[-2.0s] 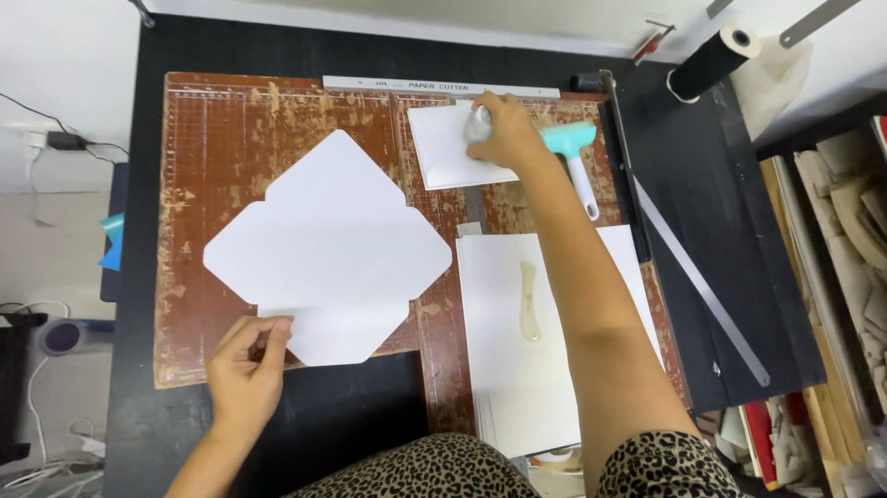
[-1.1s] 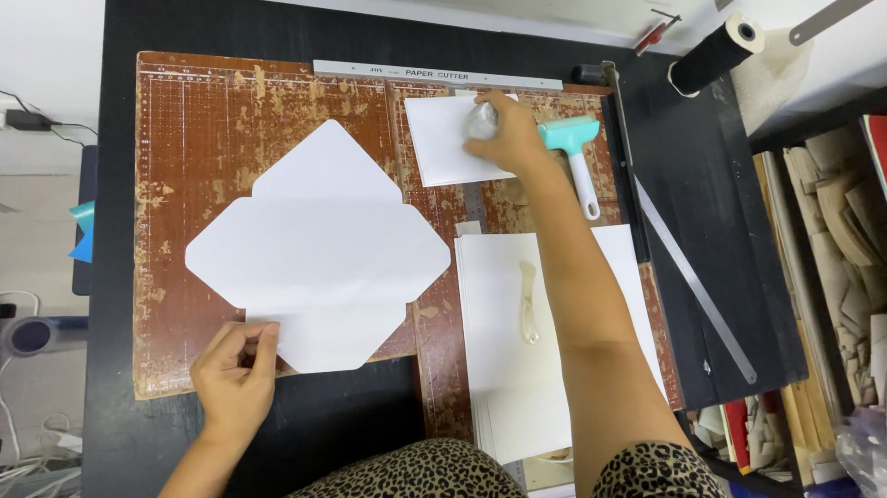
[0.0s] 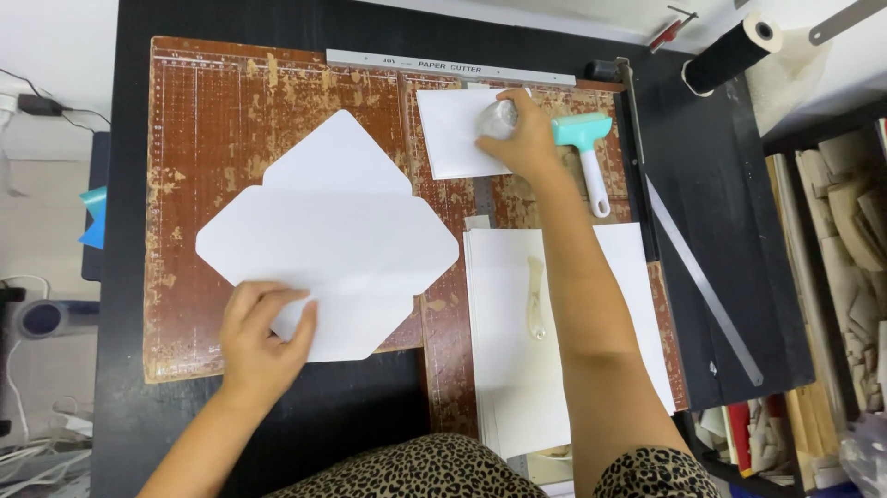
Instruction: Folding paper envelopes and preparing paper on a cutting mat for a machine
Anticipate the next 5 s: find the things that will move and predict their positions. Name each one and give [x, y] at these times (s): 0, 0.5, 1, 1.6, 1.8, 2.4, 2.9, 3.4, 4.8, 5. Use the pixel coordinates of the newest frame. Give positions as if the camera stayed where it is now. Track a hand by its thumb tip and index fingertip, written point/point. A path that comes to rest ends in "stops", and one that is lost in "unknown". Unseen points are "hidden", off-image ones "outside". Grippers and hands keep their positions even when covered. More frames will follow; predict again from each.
small clear glass jar: [498, 120] [574, 166] [597, 175] [603, 201] [593, 196] [619, 236] [638, 283] [629, 319] [558, 116] [555, 117]
stack of folded white envelopes: [468, 133] [489, 131] [508, 130] [509, 129] [502, 130] [516, 145] [513, 143] [533, 142] [531, 135] [530, 135]
teal roller with white handle: [586, 151] [586, 151] [586, 151] [601, 146] [584, 151] [594, 211] [611, 253] [615, 279] [603, 273] [603, 273]
left hand: [311, 297]/[307, 289] [450, 191]/[427, 110] [464, 170]/[452, 114] [488, 175]/[467, 118] [486, 173]/[465, 120] [485, 181]/[457, 131] [469, 181]/[451, 177] [516, 191]/[493, 126] [533, 160]/[529, 132] [529, 159]/[524, 133]
right hand: [481, 141]/[500, 101] [566, 157]/[581, 144] [593, 166]/[604, 158] [584, 188]/[609, 185] [590, 188]/[601, 194] [620, 210]/[614, 215] [643, 257]/[629, 264] [641, 292]/[626, 295] [532, 131]/[560, 105] [529, 129]/[558, 106]

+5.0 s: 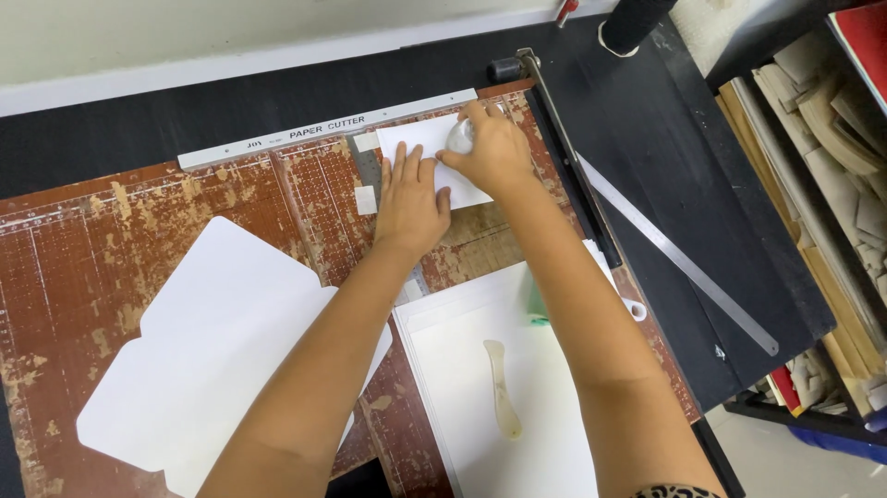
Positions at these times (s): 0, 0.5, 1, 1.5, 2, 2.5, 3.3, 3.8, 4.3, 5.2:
white die-cut envelope blank: [230, 364] [230, 364] [230, 364] [230, 364] [225, 375] [207, 358] [203, 389] [196, 399] [207, 385] [215, 394]
small clear glass jar: [462, 137] [459, 159] stops
stack of folded white envelopes: [439, 165] [447, 161] [448, 160] [456, 160] [407, 247] stops
left hand: [448, 190]/[435, 162] [341, 278]/[326, 237] [446, 237]/[396, 198] [452, 247]/[404, 201] outside/[252, 437] [241, 478]/[227, 437] outside/[147, 480] outside/[234, 492] [249, 491]/[235, 487] [248, 487]/outside
right hand: [440, 156]/[462, 123] [515, 124]/[534, 107] [527, 145]/[523, 155] [530, 153]/[523, 147] [400, 443]/[391, 386] [310, 442]/[294, 399] [327, 430]/[304, 431] [304, 462]/[287, 455] [320, 434]/[300, 437] [289, 441]/[314, 413]

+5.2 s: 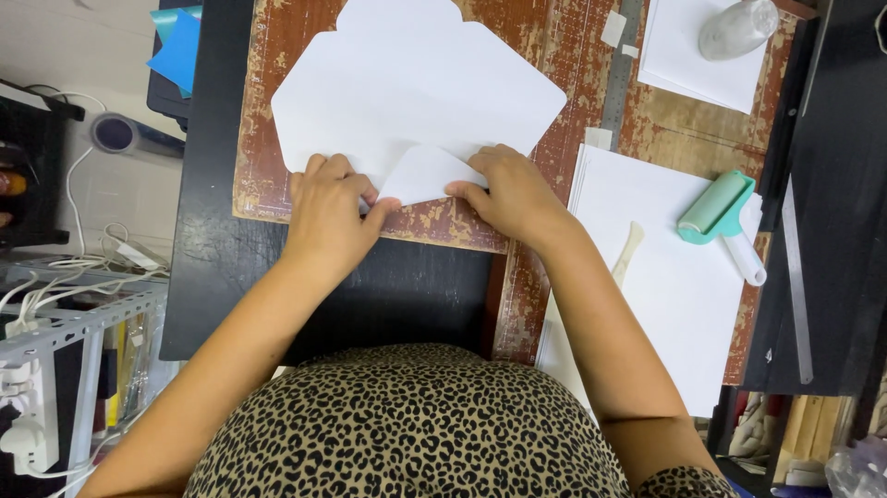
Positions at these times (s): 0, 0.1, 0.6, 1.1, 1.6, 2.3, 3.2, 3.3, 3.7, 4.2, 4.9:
white die-cut envelope blank: [413, 108] [413, 108] [409, 98] [411, 103] [385, 90] [352, 103] [351, 106] [352, 104] [365, 101] [338, 94] [377, 113]
cream bone folder: [625, 256] [625, 256] [625, 256] [625, 256] [625, 256] [592, 201] [453, 149] [455, 170] [492, 205] [581, 223] [581, 223]
left hand: [391, 205]/[369, 208] [391, 204]/[369, 207] [386, 201]/[364, 201] [381, 205]/[355, 195] [405, 170]/[407, 131] [450, 157]/[455, 112] [429, 144]/[445, 105] [430, 145]/[447, 107] [382, 99]/[381, 60] [236, 102]/[205, 80] [363, 219]/[353, 187]
right hand: [447, 186]/[468, 181] [448, 187]/[471, 181] [460, 181]/[485, 153] [413, 246]/[435, 177] [558, 210]/[592, 178] [579, 227]/[594, 198] [468, 186]/[464, 127] [466, 208]/[464, 155] [504, 233]/[494, 190] [367, 248]/[372, 194] [436, 198]/[417, 187]

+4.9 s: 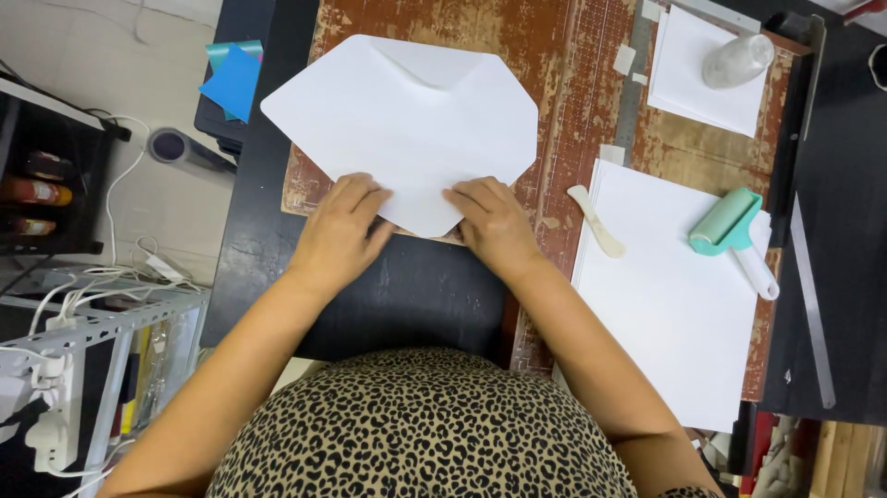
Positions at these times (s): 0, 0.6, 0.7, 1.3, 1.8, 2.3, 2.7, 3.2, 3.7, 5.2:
white die-cut envelope blank: [412, 130] [421, 109] [420, 106] [430, 101] [438, 102] [433, 100] [422, 104] [420, 101] [413, 104] [440, 101]
left hand: [396, 223]/[390, 193] [396, 183]/[382, 187] [392, 173]/[382, 180] [443, 179]/[450, 139] [462, 176]/[457, 159] [425, 171]/[421, 154] [446, 172]/[442, 161] [418, 174]/[419, 162] [423, 175]/[423, 173] [439, 185]/[462, 166]
right hand: [464, 207]/[448, 196] [463, 183]/[472, 177] [462, 185]/[477, 155] [465, 184]/[472, 152] [464, 176]/[468, 163] [475, 172]/[471, 168] [455, 167]/[458, 164] [474, 166]/[476, 166] [444, 171]/[447, 171] [591, 248]/[597, 211]

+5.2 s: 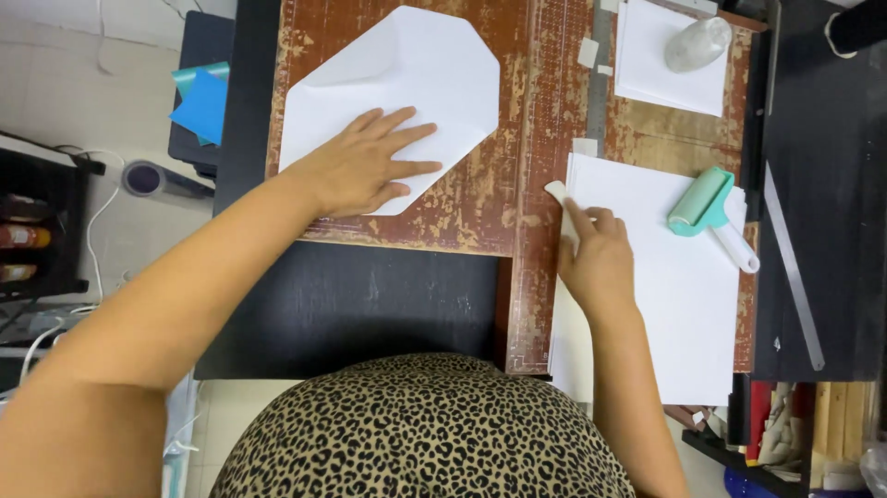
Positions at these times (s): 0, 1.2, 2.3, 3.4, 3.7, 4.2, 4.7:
white die-cut envelope blank: [391, 113] [373, 116] [384, 131] [346, 351] [351, 341] stops
cream bone folder: [565, 203] [453, 161] [576, 216] stops
left hand: [412, 190]/[432, 169] [435, 173]/[431, 132] [484, 256]/[465, 152] [332, 389]/[333, 378] [226, 497]/[211, 480] outside outside
right hand: [568, 237]/[570, 200] [454, 202]/[451, 162] [508, 195]/[518, 154] [338, 269]/[312, 244] outside outside outside

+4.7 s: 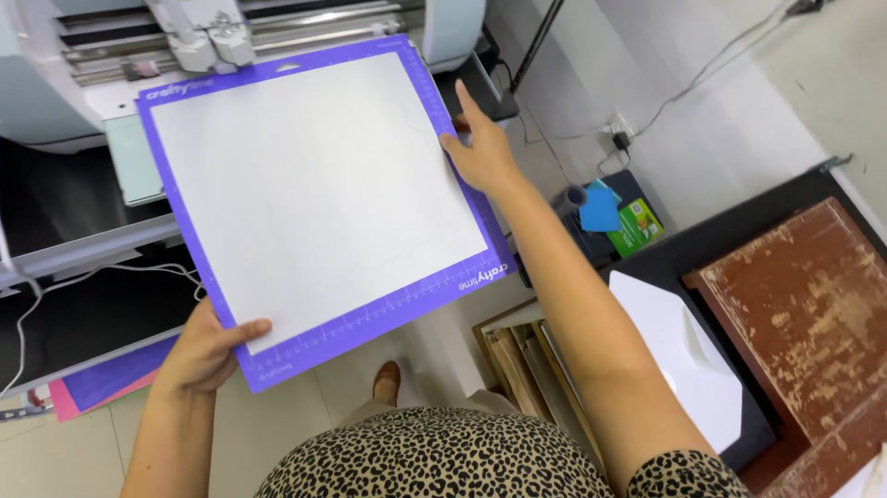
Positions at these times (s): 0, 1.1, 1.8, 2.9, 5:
purple cutting mat: [322, 201] [881, 313] [771, 332] [766, 269] hidden
white die-cut envelope blank: [319, 196] hidden [777, 409] [809, 369] [775, 384]
left hand: [269, 327]/[266, 278] outside [842, 397]/[849, 396] [738, 255]/[747, 253] unknown
right hand: [446, 134]/[460, 75] outside/[886, 369] [814, 426]/[793, 417] [836, 439]/[814, 429] [819, 480]/[824, 456]

